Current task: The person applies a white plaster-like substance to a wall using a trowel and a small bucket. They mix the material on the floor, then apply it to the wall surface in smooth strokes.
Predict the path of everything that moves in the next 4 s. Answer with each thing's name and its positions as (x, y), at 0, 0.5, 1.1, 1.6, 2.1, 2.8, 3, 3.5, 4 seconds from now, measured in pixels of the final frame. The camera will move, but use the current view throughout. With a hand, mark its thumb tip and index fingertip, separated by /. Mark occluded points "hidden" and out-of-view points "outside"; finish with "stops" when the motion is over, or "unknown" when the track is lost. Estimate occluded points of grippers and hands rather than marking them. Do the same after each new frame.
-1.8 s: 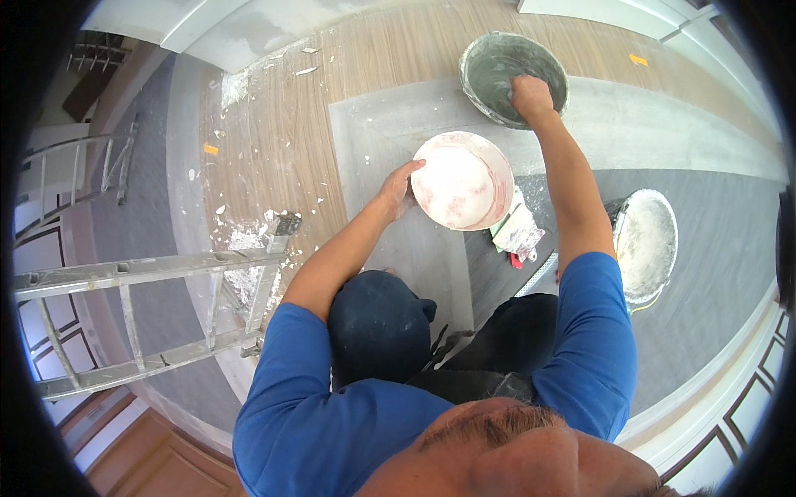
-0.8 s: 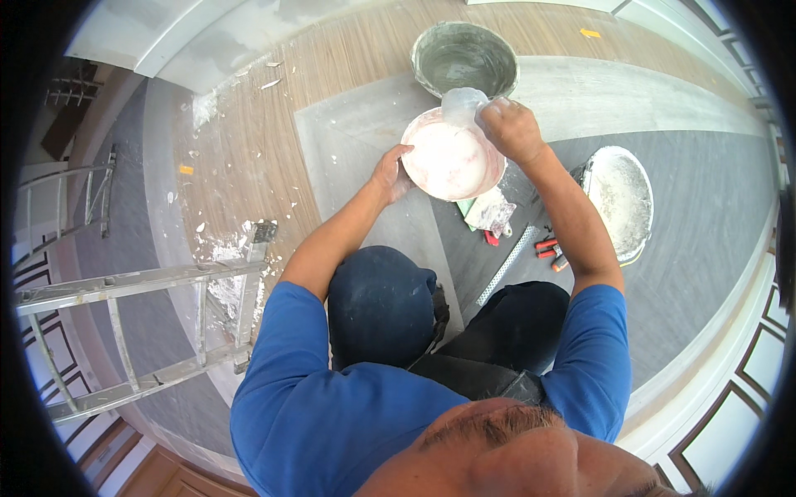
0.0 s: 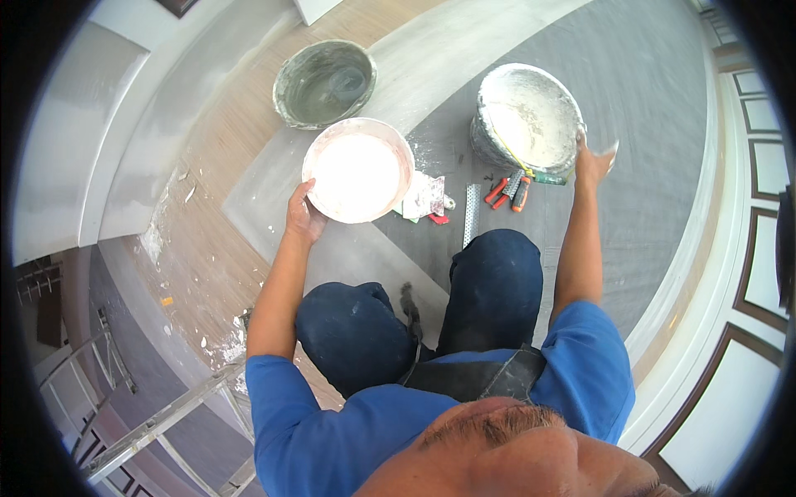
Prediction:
pink plastic mixing bowl: (358, 170) (419, 154) (513, 146) (516, 140) (514, 143) (493, 145) (496, 154) (500, 140) (502, 119)
plaster-stained black bucket with yellow handle: (527, 122) (536, 99) (583, 71) (590, 61) (558, 53) (577, 54) (550, 50) (555, 47) (583, 39)
left hand: (312, 179)/(329, 170) (366, 142)/(377, 139) (461, 113)/(469, 116) (455, 105)/(464, 110) (443, 90)/(455, 87) (431, 77)/(447, 78) stops
right hand: (571, 127)/(598, 136) (580, 138)/(587, 126) (638, 154)/(657, 137) (639, 169)/(666, 155) (614, 143)/(659, 143) (609, 155)/(665, 158) (607, 143)/(658, 150) (611, 143)/(667, 148) (628, 136)/(683, 150)

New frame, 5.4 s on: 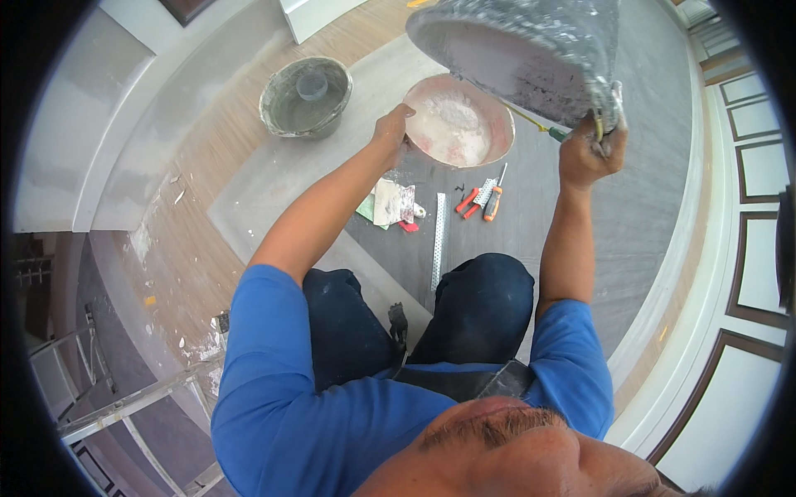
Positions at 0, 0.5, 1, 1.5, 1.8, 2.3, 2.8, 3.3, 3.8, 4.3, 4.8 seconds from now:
pink plastic mixing bowl: (458, 121) (445, 157) stops
plaster-stained black bucket with yellow handle: (522, 52) (485, 90) (465, 104) (439, 137) (437, 134) (438, 139) (437, 130) (489, 110) (501, 104) (510, 111) (498, 112)
left hand: (411, 110)/(415, 115) (411, 154)/(410, 157) (376, 102)/(401, 116) (384, 143)/(397, 144) (381, 140)/(395, 139) (380, 144)/(395, 146) (385, 138)/(400, 139) (398, 95)/(413, 97) (441, 60)/(446, 60) (388, 71)/(383, 86) (345, 120)/(345, 134)
right hand: (594, 107)/(611, 93) (527, 137)/(537, 119) (497, 153)/(504, 137) (574, 138)/(566, 121) (531, 99)/(516, 90) (540, 98)/(533, 91) (537, 94)/(524, 86) (535, 179)/(543, 130) (524, 157)/(545, 139) (545, 152)/(550, 143) (526, 159)/(530, 150)

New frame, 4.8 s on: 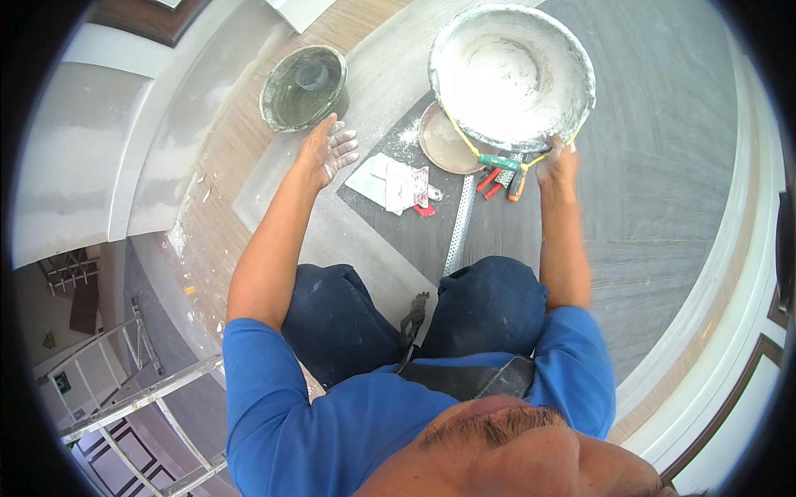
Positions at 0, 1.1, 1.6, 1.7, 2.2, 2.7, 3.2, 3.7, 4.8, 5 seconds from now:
plaster-stained black bucket with yellow handle: (511, 78) (438, 123) (497, 58) (508, 52) (520, 58) (473, 102) (439, 145) (454, 124) (507, 47) (508, 49)
left hand: (335, 110)/(343, 122) (390, 126)/(399, 130) (386, 73)/(395, 90) (402, 105)/(399, 119) (432, 147)/(417, 150) (404, 68)/(423, 91) (397, 127)/(404, 137) (404, 116)/(411, 123) (424, 151)/(403, 153) (418, 150)/(410, 152)
right hand: (548, 131)/(554, 120) (483, 186)/(471, 184) (552, 101)/(563, 80) (557, 93)/(565, 79) (553, 104)/(561, 93) (502, 169)/(518, 157) (503, 185)/(502, 169) (507, 168)/(517, 141) (537, 63)/(529, 67) (542, 68)/(536, 79)

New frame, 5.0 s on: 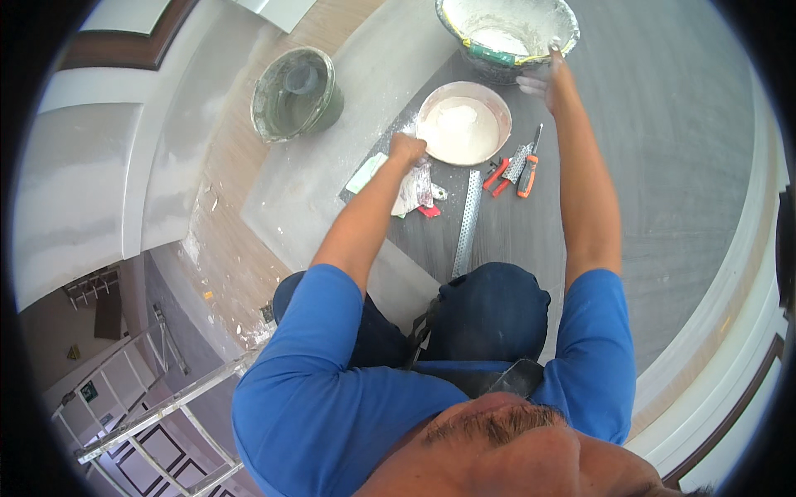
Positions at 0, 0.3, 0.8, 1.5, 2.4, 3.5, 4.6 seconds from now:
pink plastic mixing bowl: (463, 123) (441, 122) (339, 162) (305, 202) (304, 208) (314, 231) (312, 231)
wide plaster-covered putty knife: (417, 190) (417, 190) (417, 190) (415, 166) (448, 137) (445, 210) (446, 236)
narrow white putty knife: hidden hidden hidden (417, 172) (417, 172) (417, 172) (436, 208)
left hand: (422, 144)/(414, 146) (393, 139)/(389, 141) (305, 182)/(325, 167) (284, 216)/(296, 203) (284, 226)/(297, 213) (288, 237)/(304, 227) (284, 240)/(299, 229)
right hand: (546, 50)/(542, 62) (488, 111)/(488, 110) (437, 147)/(447, 141) (452, 158)/(448, 150) (475, 135)/(476, 127) (466, 198)/(464, 192) (449, 217)/(446, 197)

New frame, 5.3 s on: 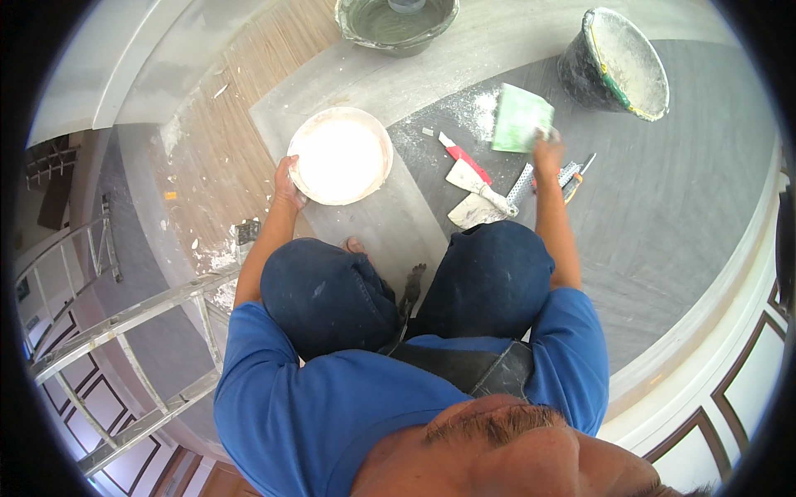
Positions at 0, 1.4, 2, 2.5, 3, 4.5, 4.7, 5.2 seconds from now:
pink plastic mixing bowl: (340, 155) (328, 146) (295, 125) (321, 125) (336, 119) (419, 135) (418, 130) (431, 137)
green plastic scraper: (521, 119) (498, 102) (434, 94) (325, 103) (533, 135) (503, 188) stops
narrow white putty knife: (479, 186) (479, 186) (479, 186) (479, 186) (479, 186) (438, 147) (443, 131) (438, 128)
left hand: (294, 156)/(312, 149) (291, 155)/(303, 149) (266, 140)/(272, 139) (283, 140)/(297, 133) (293, 131)/(309, 118) (381, 123)/(394, 120) (380, 121)/(396, 119) (389, 117)/(413, 121)
right hand: (535, 128)/(543, 127) (515, 104)/(519, 99) (452, 97)/(460, 93) (359, 99)/(362, 86) (552, 139)/(549, 136) (469, 147)/(468, 146) (471, 132)/(470, 129) (429, 146)/(430, 145)

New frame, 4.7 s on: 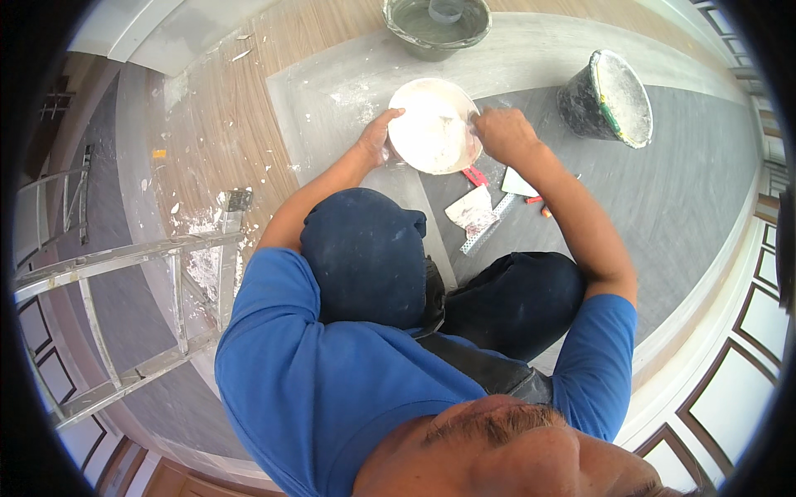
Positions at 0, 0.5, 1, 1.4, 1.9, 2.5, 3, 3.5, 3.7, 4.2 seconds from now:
pink plastic mixing bowl: (434, 125) (446, 133) (442, 134) (432, 124) (429, 118) (428, 108) (429, 112) (415, 94) (421, 97) (422, 100)
narrow white putty knife: (461, 127) (457, 124) (453, 121) (455, 120) (463, 125) (462, 114) (455, 123) (455, 103) (460, 106) (450, 100)
left hand: (404, 108)/(413, 113) (414, 106)/(429, 117) (415, 114)/(424, 118) (402, 114)/(409, 114) (397, 113)/(409, 111) (389, 103)/(405, 100) (385, 99)/(407, 99) (378, 97)/(394, 90) (382, 101)/(397, 94) (390, 107)/(405, 101)
right hand: (486, 132)/(484, 131) (449, 136)/(449, 137) (478, 129)/(476, 128) (483, 132)/(477, 122) (481, 125)/(485, 124) (486, 115)/(489, 124) (464, 127)/(471, 130) (466, 115)/(471, 113) (471, 115)/(474, 110) (465, 110)/(466, 105)

